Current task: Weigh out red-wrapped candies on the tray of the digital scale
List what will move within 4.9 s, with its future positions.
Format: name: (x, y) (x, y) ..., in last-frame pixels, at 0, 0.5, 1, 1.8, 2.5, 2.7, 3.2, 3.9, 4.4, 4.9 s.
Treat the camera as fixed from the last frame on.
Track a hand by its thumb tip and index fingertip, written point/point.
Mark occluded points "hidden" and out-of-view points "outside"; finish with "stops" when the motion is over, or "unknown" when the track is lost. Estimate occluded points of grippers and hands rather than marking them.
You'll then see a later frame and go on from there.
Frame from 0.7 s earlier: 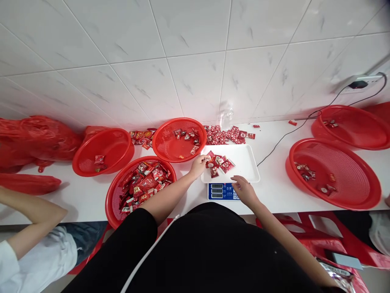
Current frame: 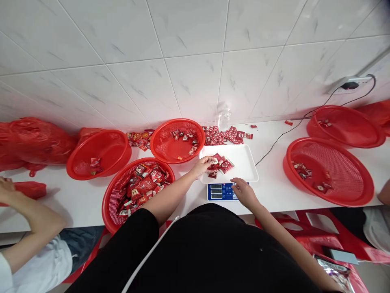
bunch of red-wrapped candies: (219, 165) (219, 165) (219, 165) (219, 165) (219, 165) (220, 166) (222, 168) (191, 158) (118, 157) (116, 157)
dark red candy packet with white print: hidden hidden hidden (224, 190) (225, 182) (230, 183) (233, 184) (238, 186) (219, 189) (213, 188)
left hand: (213, 162)/(215, 161) (206, 168)/(208, 163) (208, 165)/(207, 159) (211, 183)/(211, 182) (218, 179)/(215, 163) (223, 181)/(223, 160) (225, 172)/(225, 165) (188, 150)/(191, 155) (111, 151)/(114, 152) (87, 152)/(98, 151)
right hand: (234, 186)/(230, 181) (233, 188)/(229, 183) (234, 189)/(231, 184) (224, 188)/(222, 188) (226, 180)/(224, 181) (232, 182)/(229, 183) (234, 183)/(231, 183) (239, 184)/(236, 186) (219, 188)/(217, 188) (213, 186)/(213, 188)

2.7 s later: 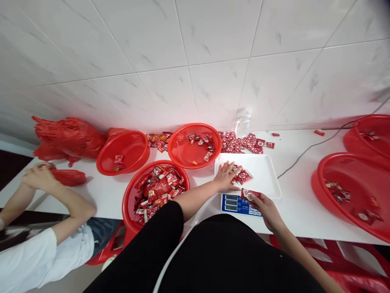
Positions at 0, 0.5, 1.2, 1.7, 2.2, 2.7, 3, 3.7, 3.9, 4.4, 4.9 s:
bunch of red-wrapped candies: (238, 174) (239, 176) (209, 162) (139, 155) (137, 154) stops
dark red candy packet with white print: (250, 195) (253, 196) (259, 199) (237, 200) (230, 199) (229, 197) (230, 198) (227, 193) (225, 192) (225, 189) (228, 187)
left hand: (242, 191)/(242, 169) (243, 182)/(244, 174) (207, 155)/(209, 161) (135, 150)/(138, 152) (116, 149)/(124, 148) (172, 143)/(171, 143) (166, 146)/(166, 146) (160, 147)/(159, 147) (141, 143)/(142, 142) (180, 136)/(182, 135) (211, 141)/(205, 136)
right hand: (253, 195)/(249, 194) (255, 196)/(251, 196) (261, 198)/(256, 199) (238, 199)/(236, 199) (232, 197)/(231, 197) (230, 194)/(229, 195) (231, 197)/(230, 197) (228, 190)/(228, 193) (226, 189)/(226, 192) (226, 187)/(226, 190) (229, 184)/(227, 188)

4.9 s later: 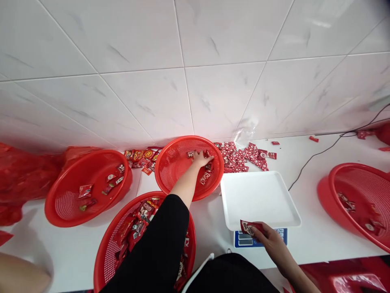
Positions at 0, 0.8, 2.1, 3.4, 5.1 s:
dark red candy packet with white print: (250, 228) (262, 235) (295, 248) (328, 267) (308, 254)
bunch of red-wrapped candies: (205, 159) (206, 168) (262, 210) (269, 202) (255, 201)
left hand: (212, 157)/(203, 151) (210, 166)/(209, 162) unknown
right hand: (253, 226)/(248, 227) (265, 234)/(259, 232) (301, 250)/(288, 241) (337, 270)/(318, 258) (314, 255)/(300, 247)

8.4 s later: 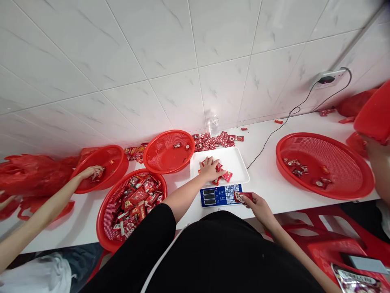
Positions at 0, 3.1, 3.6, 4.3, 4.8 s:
dark red candy packet with white print: (243, 198) (229, 186) (248, 176) (252, 198) (232, 202)
handful of red candy packets: hidden hidden (229, 152) (250, 196) (220, 198)
right hand: (243, 197)/(241, 196) (230, 182)/(228, 185) (250, 174)/(247, 175) (246, 182)/(240, 188) (231, 190)/(227, 187)

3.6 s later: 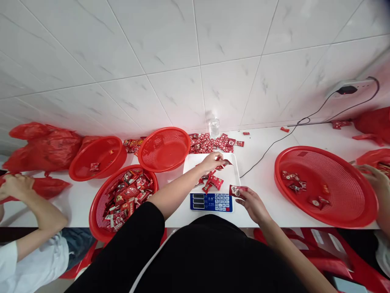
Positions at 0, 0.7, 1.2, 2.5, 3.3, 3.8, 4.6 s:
dark red candy packet with white print: (237, 191) (237, 215) (216, 217) hidden hidden hidden hidden
bunch of red-wrapped candies: (211, 180) (211, 180) (211, 180) (211, 180) (211, 180) (211, 180) (201, 176)
handful of red candy packets: (222, 162) (235, 213) (205, 209) (168, 202) (169, 200) (170, 201) (165, 207)
few small red candies: hidden hidden hidden (205, 187) (265, 181) (266, 183) (262, 192)
left hand: (228, 163)/(223, 162) (241, 226)/(245, 211) (194, 196)/(197, 201) (165, 187)/(173, 188) (168, 186)/(175, 186) (169, 186)/(176, 186) (163, 194)/(169, 192)
right hand: (240, 190)/(237, 190) (235, 197)/(227, 202) (217, 204)/(214, 199) (206, 191)/(212, 179) (263, 182)/(265, 176) (262, 180)/(270, 178) (196, 182)/(198, 176)

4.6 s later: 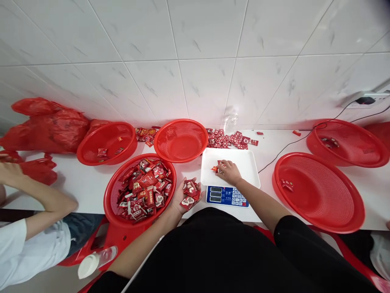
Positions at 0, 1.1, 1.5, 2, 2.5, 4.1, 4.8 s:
bunch of red-wrapped candies: (219, 168) (285, 183) stops
handful of red candy packets: (190, 194) (193, 190) (189, 194) (200, 188) (218, 168) (221, 173) (221, 173)
handful of larger red candy packets: hidden hidden hidden hidden hidden (147, 177) (181, 161)
left hand: (188, 181)/(194, 180) (192, 175)/(198, 176) (187, 179)/(193, 180) (200, 172)/(206, 174) (213, 156)/(217, 159) (154, 178)/(156, 172) (185, 153)/(184, 154)
right hand: (217, 173)/(217, 167) (238, 168)/(242, 160) (218, 175)/(215, 172) (289, 180)/(296, 174) (226, 185)/(226, 173) (234, 188)/(231, 182) (243, 185)/(239, 181)

